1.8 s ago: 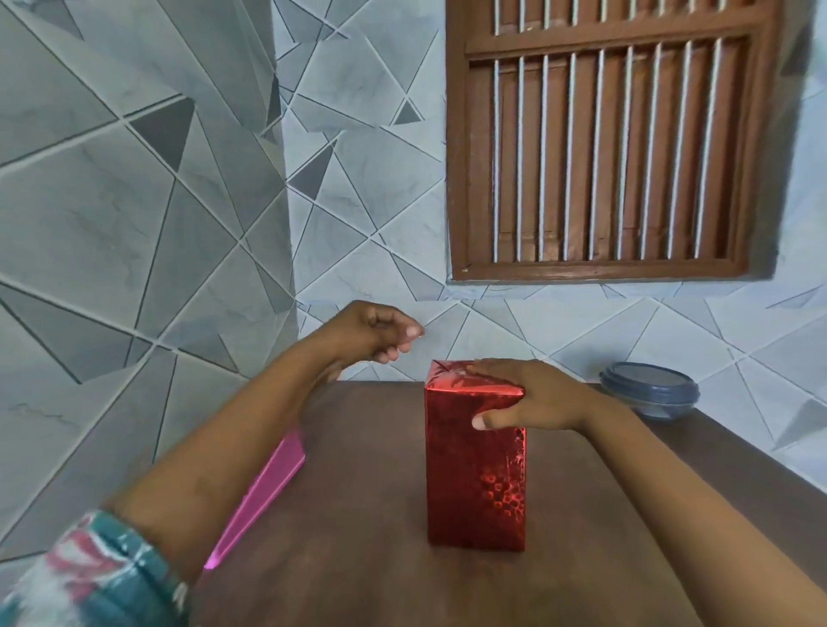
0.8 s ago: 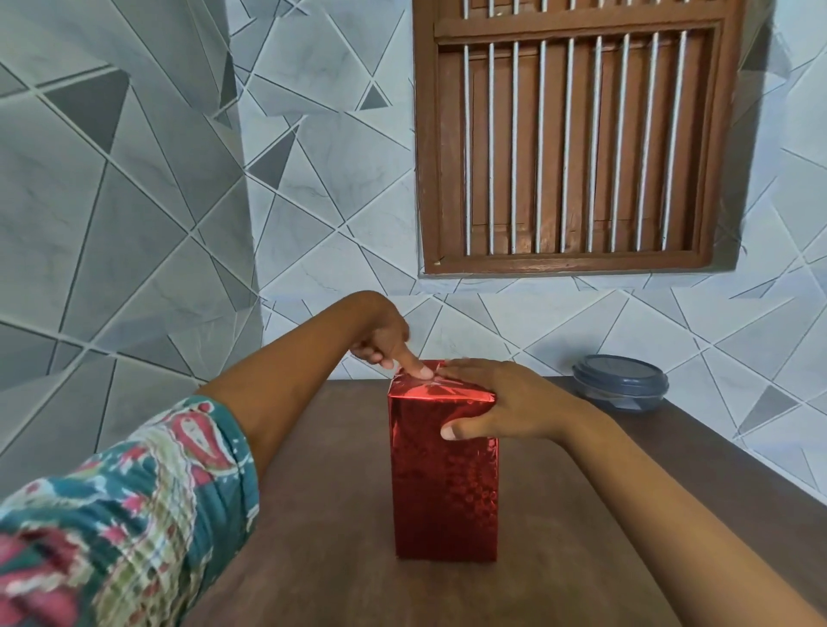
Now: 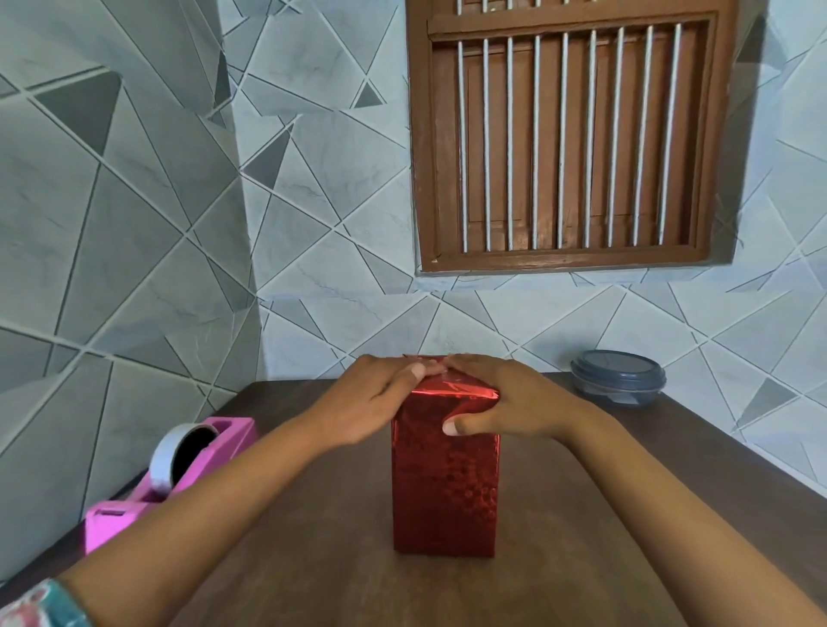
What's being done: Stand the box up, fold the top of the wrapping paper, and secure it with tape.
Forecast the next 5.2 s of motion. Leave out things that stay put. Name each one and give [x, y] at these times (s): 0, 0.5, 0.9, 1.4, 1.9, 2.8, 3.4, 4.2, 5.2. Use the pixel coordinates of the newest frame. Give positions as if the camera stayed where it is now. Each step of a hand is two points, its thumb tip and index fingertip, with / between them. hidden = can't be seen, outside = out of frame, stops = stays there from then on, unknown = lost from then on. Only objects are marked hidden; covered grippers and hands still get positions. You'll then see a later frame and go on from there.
red foil-wrapped box: [446, 462] [440, 463] [440, 461] [420, 454] [394, 465] stops
left hand: [424, 363]/[450, 367] [426, 350]/[444, 351] [390, 353]/[422, 357] [409, 426]/[396, 356] [366, 445]/[362, 388] [149, 484]/[124, 508] [105, 486]/[107, 491] [59, 561]/[58, 568] [412, 356]/[411, 349]
right hand: [442, 422]/[432, 363] [436, 421]/[433, 350] [436, 423]/[436, 344] [429, 434]/[444, 369] [392, 413]/[397, 358] [393, 431]/[390, 373] [396, 426]/[392, 371] [393, 423]/[391, 372] [394, 419]/[436, 328]

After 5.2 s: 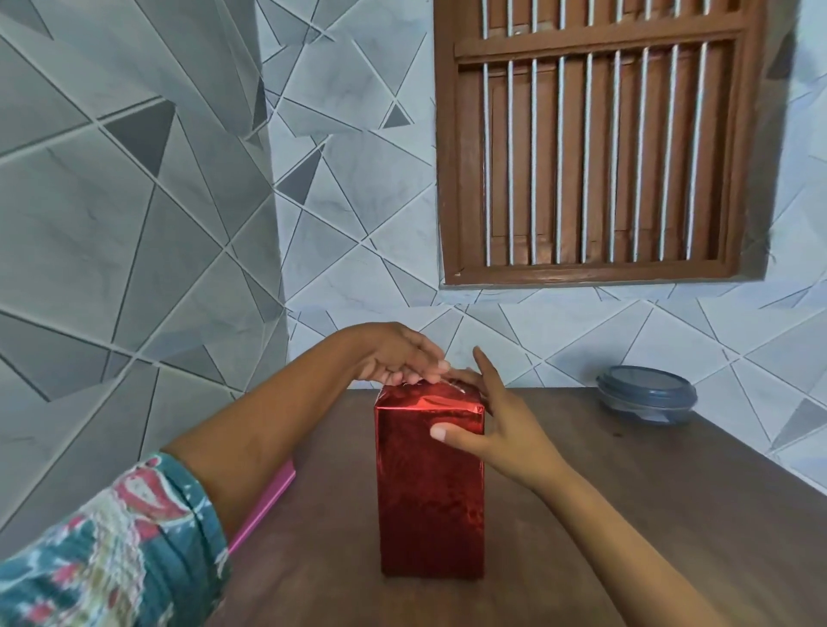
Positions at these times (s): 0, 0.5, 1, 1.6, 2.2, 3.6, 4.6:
red foil-wrapped box: [430, 481] [426, 485] [426, 480] [430, 482] [431, 467] [421, 459] [433, 474]
left hand: [446, 369]/[445, 362] [449, 385]/[434, 378] [405, 381]/[384, 362] [412, 385]/[413, 370] [390, 384]/[380, 405] [405, 436]/[404, 417] [393, 454]/[394, 449]
right hand: [433, 430]/[470, 342] [428, 433]/[468, 343] [433, 433]/[450, 360] [425, 430]/[402, 371] [449, 374]/[462, 400] [452, 476]/[443, 463] [465, 448]/[447, 436]

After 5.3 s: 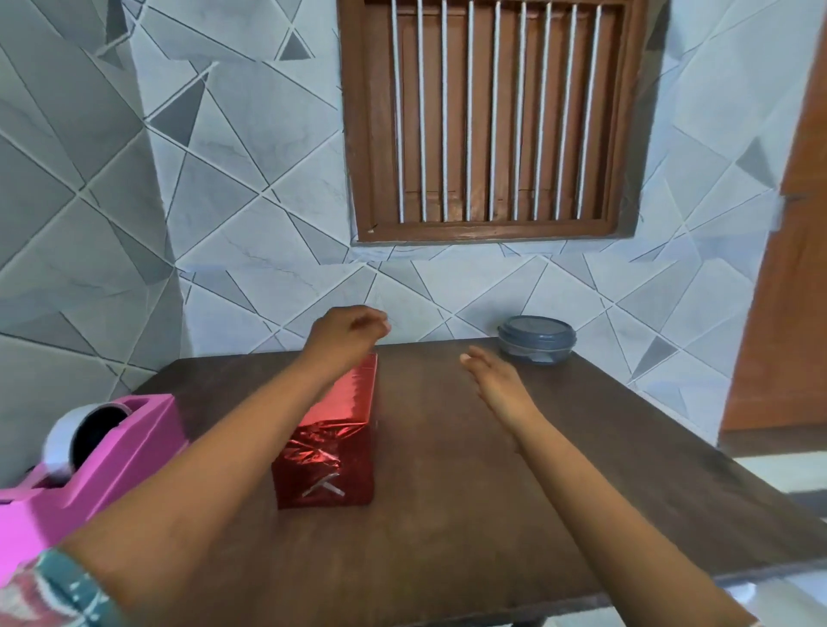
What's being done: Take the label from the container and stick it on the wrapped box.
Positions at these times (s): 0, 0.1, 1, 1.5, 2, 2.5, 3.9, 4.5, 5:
round clear plastic container: [535, 348] [535, 348] [537, 352] [544, 392] [531, 482] [562, 483] [560, 461] [573, 473] [564, 466]
round dark grey lid: [536, 330] [536, 330] [537, 328] [545, 363] [533, 437] [564, 440] [472, 398] [463, 410] [463, 410]
pink and white gift label: hidden hidden hidden hidden hidden hidden [573, 452] [575, 454] [528, 358]
left hand: [387, 323]/[392, 315] [446, 316]/[449, 315] [512, 317]/[500, 324] [518, 358]/[504, 359] [494, 415]/[456, 415] [529, 436]/[501, 431] [456, 408]/[461, 404] [549, 457]/[566, 454] [492, 356]/[507, 347]
right hand: [461, 357]/[465, 345] [510, 350]/[509, 340] [563, 326]/[573, 335] [575, 366]/[574, 377] [578, 437]/[585, 451] [582, 436]/[624, 432] [616, 448]/[611, 415] [620, 443]/[615, 411] [567, 368]/[547, 382]

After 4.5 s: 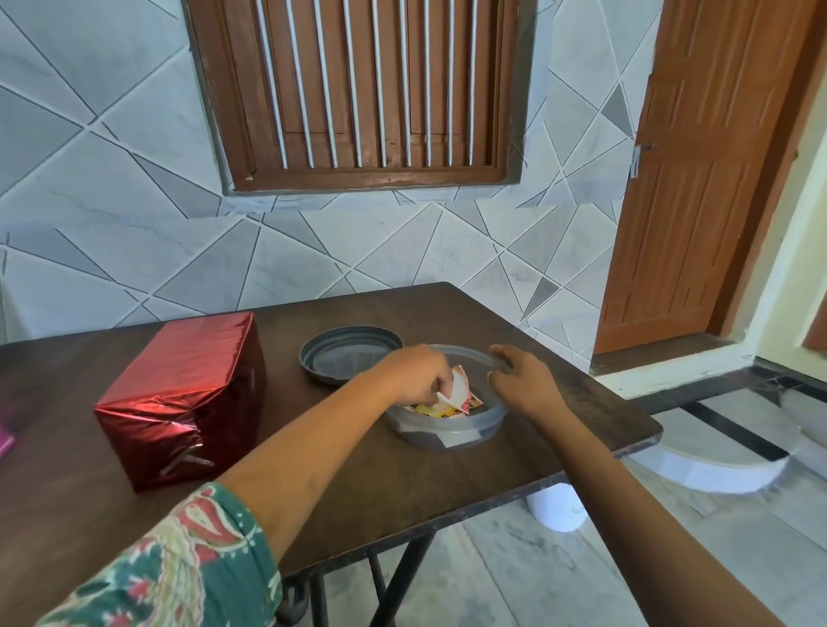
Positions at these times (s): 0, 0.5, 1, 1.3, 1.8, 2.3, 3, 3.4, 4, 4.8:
pink and white gift label: [456, 389] [401, 301] [258, 321] [214, 328] [204, 335] [211, 334] [207, 341] [194, 344] [194, 345] [153, 320]
white backing paper: hidden hidden hidden hidden hidden hidden hidden hidden [200, 330] [263, 355]
left hand: [432, 395]/[448, 390] [363, 302]/[378, 292] [202, 327]/[227, 322] [162, 332]/[206, 323] [218, 293]/[209, 301] [213, 304]/[211, 303] [221, 328]/[215, 308] [208, 315]/[174, 297] [201, 322]/[182, 312] [161, 319]/[143, 313]
right hand: [492, 373]/[490, 345] [440, 308]/[424, 324] [270, 320]/[261, 321] [236, 328]/[217, 322] [231, 331]/[222, 291] [228, 339]/[225, 303] [224, 342]/[206, 311] [219, 318]/[187, 324] [236, 333]/[206, 342] [322, 347]/[306, 361]

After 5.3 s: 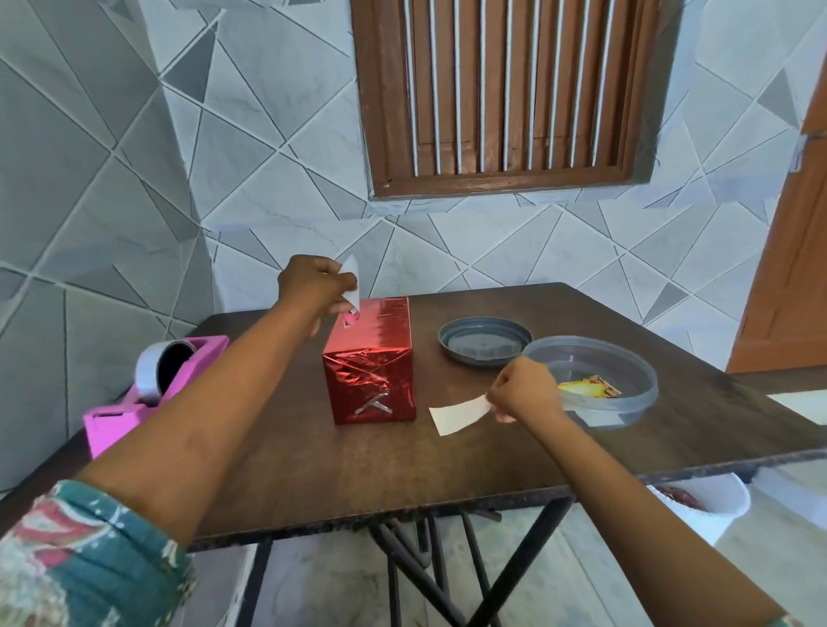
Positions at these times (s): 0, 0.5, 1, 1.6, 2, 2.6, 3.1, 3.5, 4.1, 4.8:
pink and white gift label: [350, 286] [352, 262] [363, 256] [362, 270] [370, 282] [373, 298] [374, 301] [374, 305] [387, 306] [377, 308]
left hand: [355, 284]/[345, 276] [358, 274]/[360, 270] [351, 264]/[357, 262] [338, 264]/[324, 260] [339, 282]/[352, 276] [349, 298]/[356, 294] [348, 301]/[357, 299] [351, 308]/[344, 306] [372, 299]/[392, 300] [357, 296]/[351, 299]
right hand: [500, 393]/[498, 400] [376, 257]/[374, 271] [381, 263]/[374, 266] [376, 285]/[383, 274] [394, 290]/[391, 282] [398, 293]/[394, 298] [396, 294]/[393, 297] [397, 301]/[395, 301] stops

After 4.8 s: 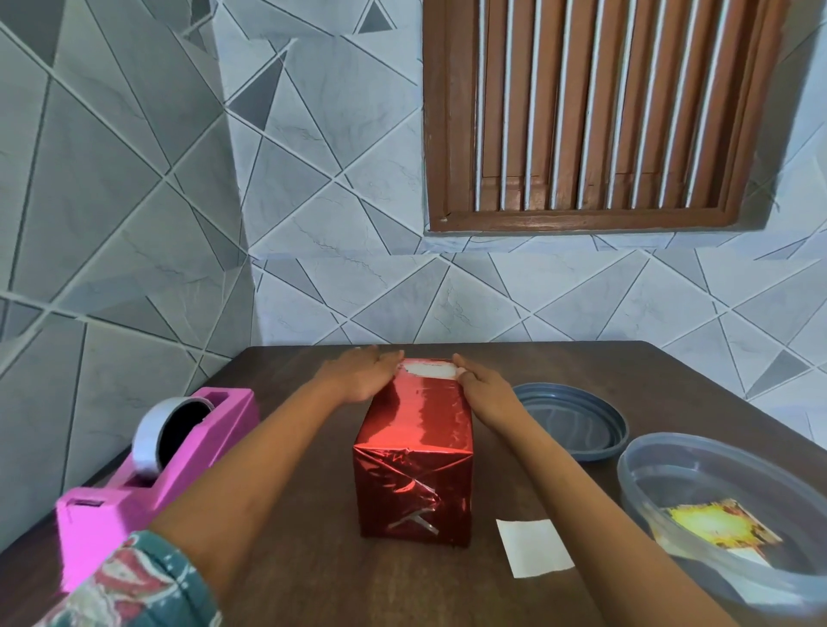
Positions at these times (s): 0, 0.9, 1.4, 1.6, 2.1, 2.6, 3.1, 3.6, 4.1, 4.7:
left hand: [406, 355]/[398, 354] [404, 366]/[412, 353] [403, 360]/[396, 351] [392, 361]/[399, 364] [374, 365]/[394, 364] [377, 371]/[380, 374] [384, 417]/[390, 417] [378, 426]/[375, 407] [543, 415]/[549, 419] [572, 458]/[568, 443]
right hand: [460, 366]/[450, 353] [445, 374]/[445, 350] [439, 382]/[450, 356] [440, 383]/[451, 357] [458, 380]/[453, 360] [453, 390]/[453, 371] [438, 422]/[450, 393] [446, 428]/[449, 396] [604, 441]/[591, 442] [672, 483]/[653, 469]

